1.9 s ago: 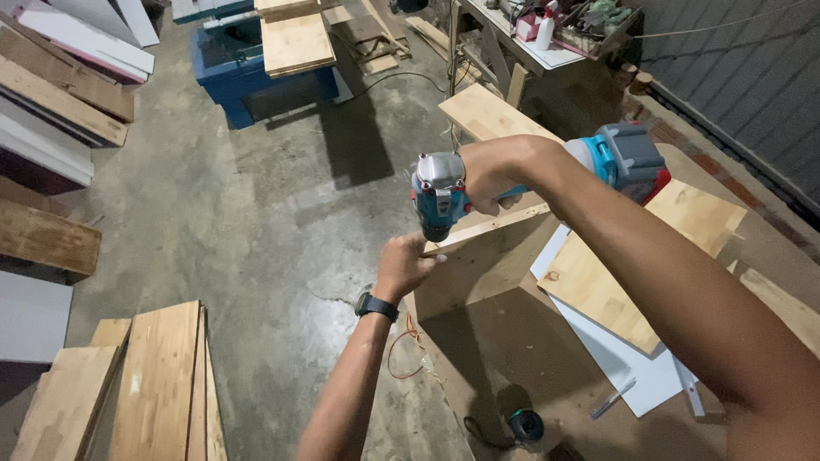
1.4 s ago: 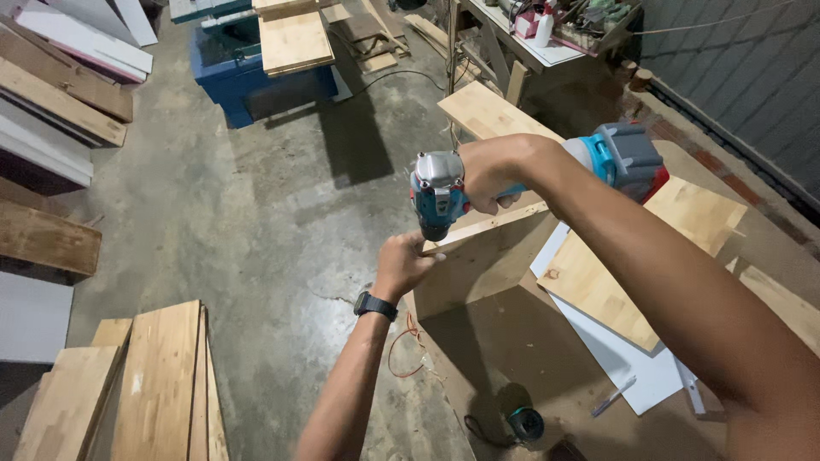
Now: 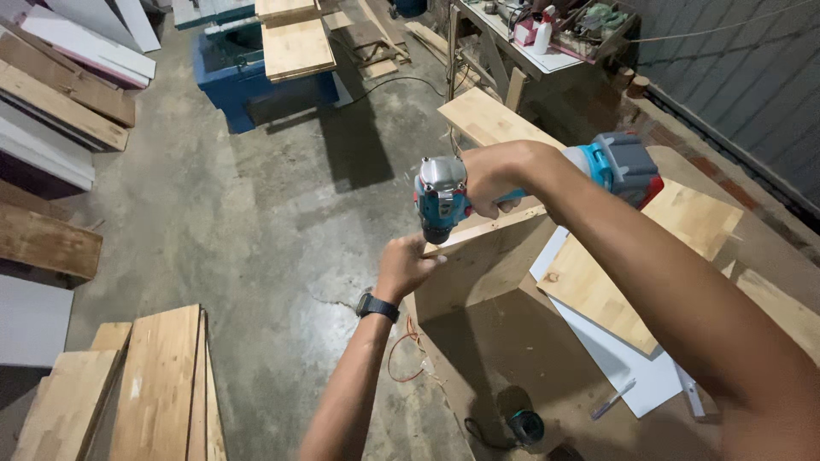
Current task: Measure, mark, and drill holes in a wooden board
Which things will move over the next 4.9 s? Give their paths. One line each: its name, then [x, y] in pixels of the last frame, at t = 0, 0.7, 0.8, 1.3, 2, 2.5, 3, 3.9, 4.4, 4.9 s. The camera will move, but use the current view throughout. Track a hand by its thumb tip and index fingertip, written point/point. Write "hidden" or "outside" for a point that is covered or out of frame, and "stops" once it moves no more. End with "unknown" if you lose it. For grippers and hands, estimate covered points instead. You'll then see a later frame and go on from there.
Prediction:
blue cordless drill: [525, 190] [531, 194] [531, 195] [597, 174] [709, 393] [675, 439] [671, 448] outside stops
wooden board with drilled edge holes: [480, 265] [484, 266] [484, 266] [487, 266] [494, 263] [489, 267] [491, 274] [500, 282] [459, 305] [476, 321]
left hand: [438, 258]/[420, 259] [437, 261]/[425, 262] [438, 261]/[428, 259] [436, 263]/[430, 255] [487, 241]/[502, 203] [458, 248]/[446, 241] [423, 264]/[417, 260] [445, 305]/[439, 305] [388, 256]/[386, 258] [405, 303]/[401, 306]
right hand: [494, 210]/[478, 205] [496, 214]/[482, 206] [498, 214]/[480, 205] [539, 193]/[508, 177] [681, 426]/[717, 382] [668, 448]/[694, 423] [637, 456]/[687, 429] [569, 255]/[576, 252] [524, 293]/[530, 255] [537, 305]/[528, 307]

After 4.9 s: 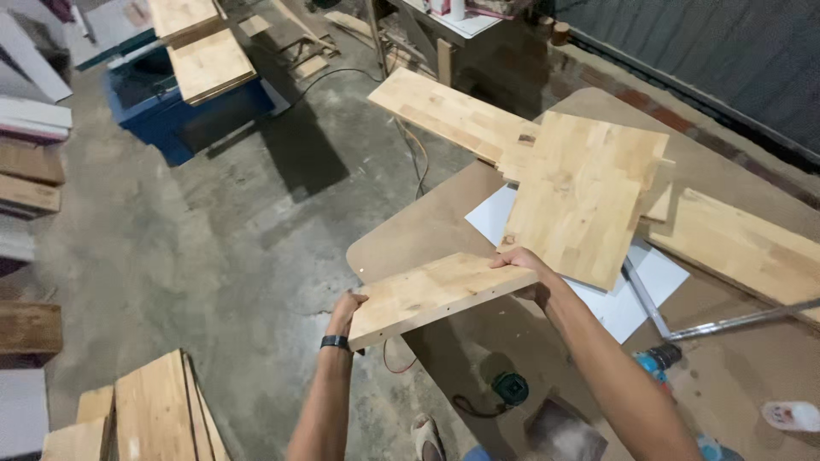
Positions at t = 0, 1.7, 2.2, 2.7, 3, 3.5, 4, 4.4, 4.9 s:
wooden board with drilled edge holes: [438, 295] outside outside stops
wooden board with dark knot: [584, 196] [584, 196] [584, 196] [584, 196] [552, 233] [531, 276] [461, 234] [477, 276] [461, 276]
right hand: [495, 264]/[489, 269] outside unknown

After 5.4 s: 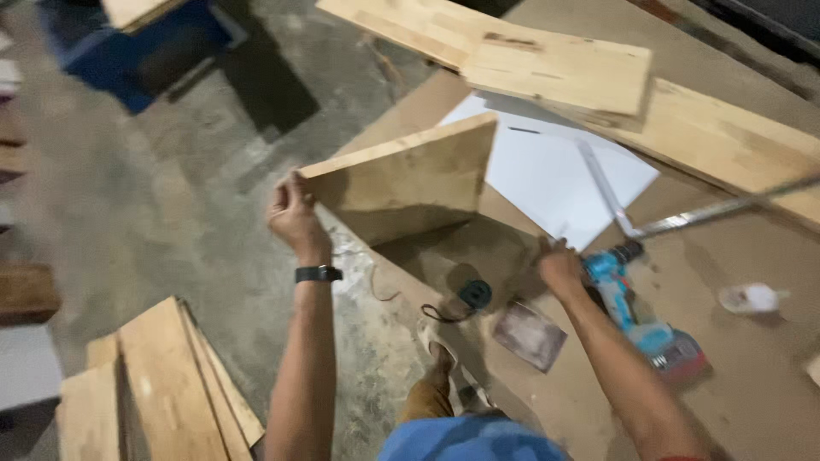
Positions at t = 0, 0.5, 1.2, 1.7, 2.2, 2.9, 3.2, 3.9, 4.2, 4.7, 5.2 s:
wooden board with dark knot: [407, 182] [411, 181] [338, 198] [306, 225] [303, 226] [311, 209] [304, 190] [339, 189] [378, 179] [394, 166] [431, 137]
ballpoint pen with blue cap: [559, 238] [517, 224] [442, 200] [440, 210] [445, 210] [468, 201] [425, 187] [431, 148] [433, 130] [438, 99] [537, 3]
left hand: [294, 172]/[300, 172] [300, 157]/[302, 167] [207, 202]/[219, 197] [173, 268]/[182, 262] [172, 273]/[179, 265] [189, 235]/[204, 228] [202, 212]/[222, 208] [264, 195]/[272, 197] [326, 185]/[330, 179] [405, 157]/[403, 148] [402, 232]/[410, 222]
right hand: [538, 263]/[553, 241] [542, 243]/[539, 237] [415, 200]/[416, 181] [411, 212]/[426, 198] [430, 201]/[425, 202] [458, 190]/[462, 194] [417, 175]/[416, 155] [451, 140]/[442, 135] [491, 116]/[507, 116] [433, 69]/[437, 51] [513, 4]/[504, 15]

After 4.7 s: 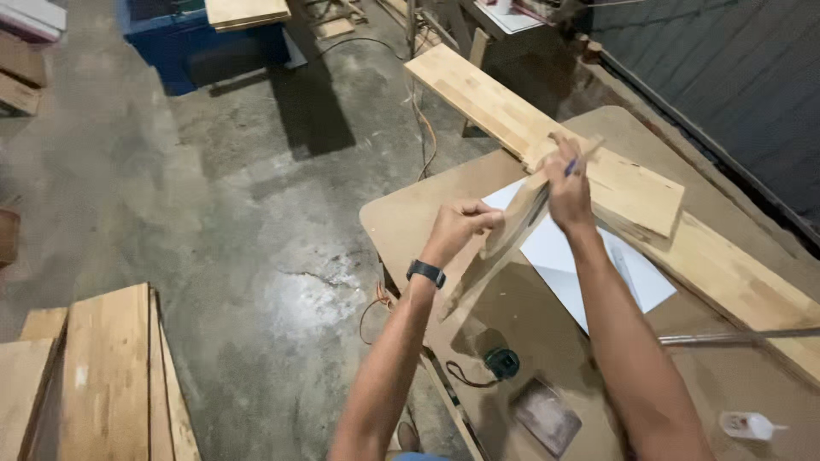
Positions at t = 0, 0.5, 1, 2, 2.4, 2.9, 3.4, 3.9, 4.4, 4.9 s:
wooden board with dark knot: [512, 230] [538, 216] [559, 213] [603, 275] [567, 258] [560, 241] [545, 253] [548, 302] [565, 271] [565, 293]
ballpoint pen with blue cap: [553, 186] [641, 137] [662, 144] [754, 273] [706, 284] [704, 271] [705, 295] [667, 224] [674, 208] [671, 266]
left hand: [500, 222]/[497, 214] [455, 284]/[462, 276] [484, 282]/[478, 275] [486, 315]/[490, 316] [463, 297]/[462, 278] [448, 286]/[450, 273] [438, 284]/[440, 282] [427, 259]/[428, 246] [423, 250]/[427, 231] [426, 250]/[428, 231]
right hand: [549, 160]/[549, 146] [614, 129]/[599, 133] [634, 138]/[619, 149] [726, 278]/[733, 254] [690, 275]/[685, 275] [697, 252]/[685, 273] [707, 274]/[689, 292] [726, 258]/[695, 254] [718, 211]/[701, 196] [666, 242]/[664, 197]

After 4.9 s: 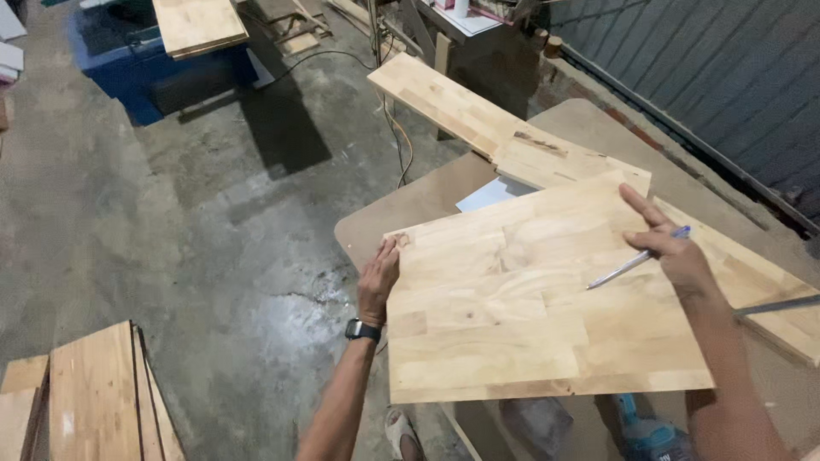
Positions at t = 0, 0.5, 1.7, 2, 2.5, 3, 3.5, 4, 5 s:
wooden board with dark knot: [538, 297] [535, 294] [434, 219] [428, 240] [428, 234] [435, 231] [432, 241] [445, 262] [400, 311]
ballpoint pen with blue cap: [637, 259] [643, 260] [510, 283] [486, 287] [463, 313] hidden hidden hidden hidden
left hand: [398, 268]/[397, 249] [402, 264]/[394, 238] [440, 197]/[436, 194] [418, 195]/[414, 198] [432, 213]/[428, 207] [465, 215]/[410, 168] [434, 222]/[396, 180] [390, 291]/[389, 250] [293, 344]/[299, 332]
right hand: [629, 236]/[623, 190] [638, 234]/[635, 187] [495, 284]/[513, 259] [476, 279]/[473, 271] [466, 308]/[465, 313] [473, 338]/[473, 348] [500, 400]/[488, 358] [489, 400]/[482, 359] [489, 411]/[486, 372]

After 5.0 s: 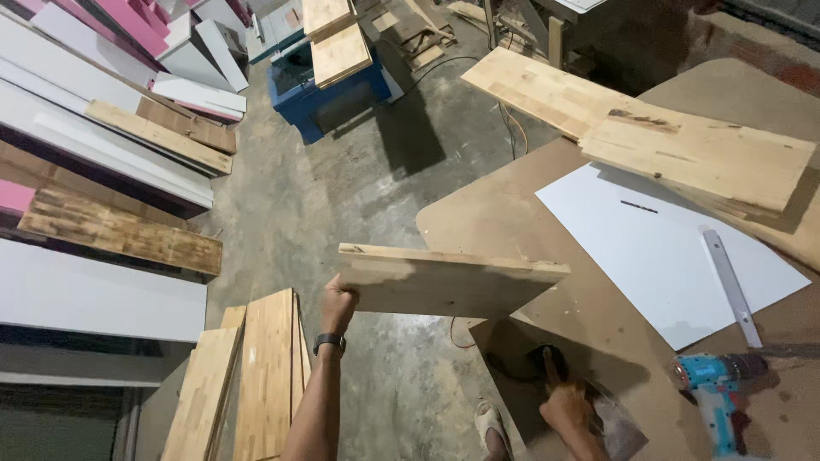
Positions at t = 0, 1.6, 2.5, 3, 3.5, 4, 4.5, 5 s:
wooden board with dark knot: [446, 282] [489, 230] [461, 250] [444, 243] [455, 240] [465, 233] [462, 222] [454, 216]
ballpoint pen with blue cap: hidden hidden [488, 287] [480, 272] [487, 189] [494, 181] [477, 176] [463, 143]
black and teal tape measure: [547, 361] [537, 384] [490, 233] [481, 215] [411, 182] [401, 318] [438, 287] [379, 234]
left hand: [352, 295]/[358, 287] [458, 217]/[457, 208] [475, 214]/[485, 195] [485, 237]/[484, 191] [395, 180]/[402, 161] [389, 302]/[399, 301] [443, 274]/[422, 243] [373, 216]/[377, 214]
right hand: [548, 403]/[550, 363] [540, 364]/[532, 388] [492, 207]/[472, 231] [501, 185]/[465, 211] [463, 197]/[473, 184] [483, 173]/[487, 179] [463, 172]/[487, 184] [437, 148]/[454, 131]

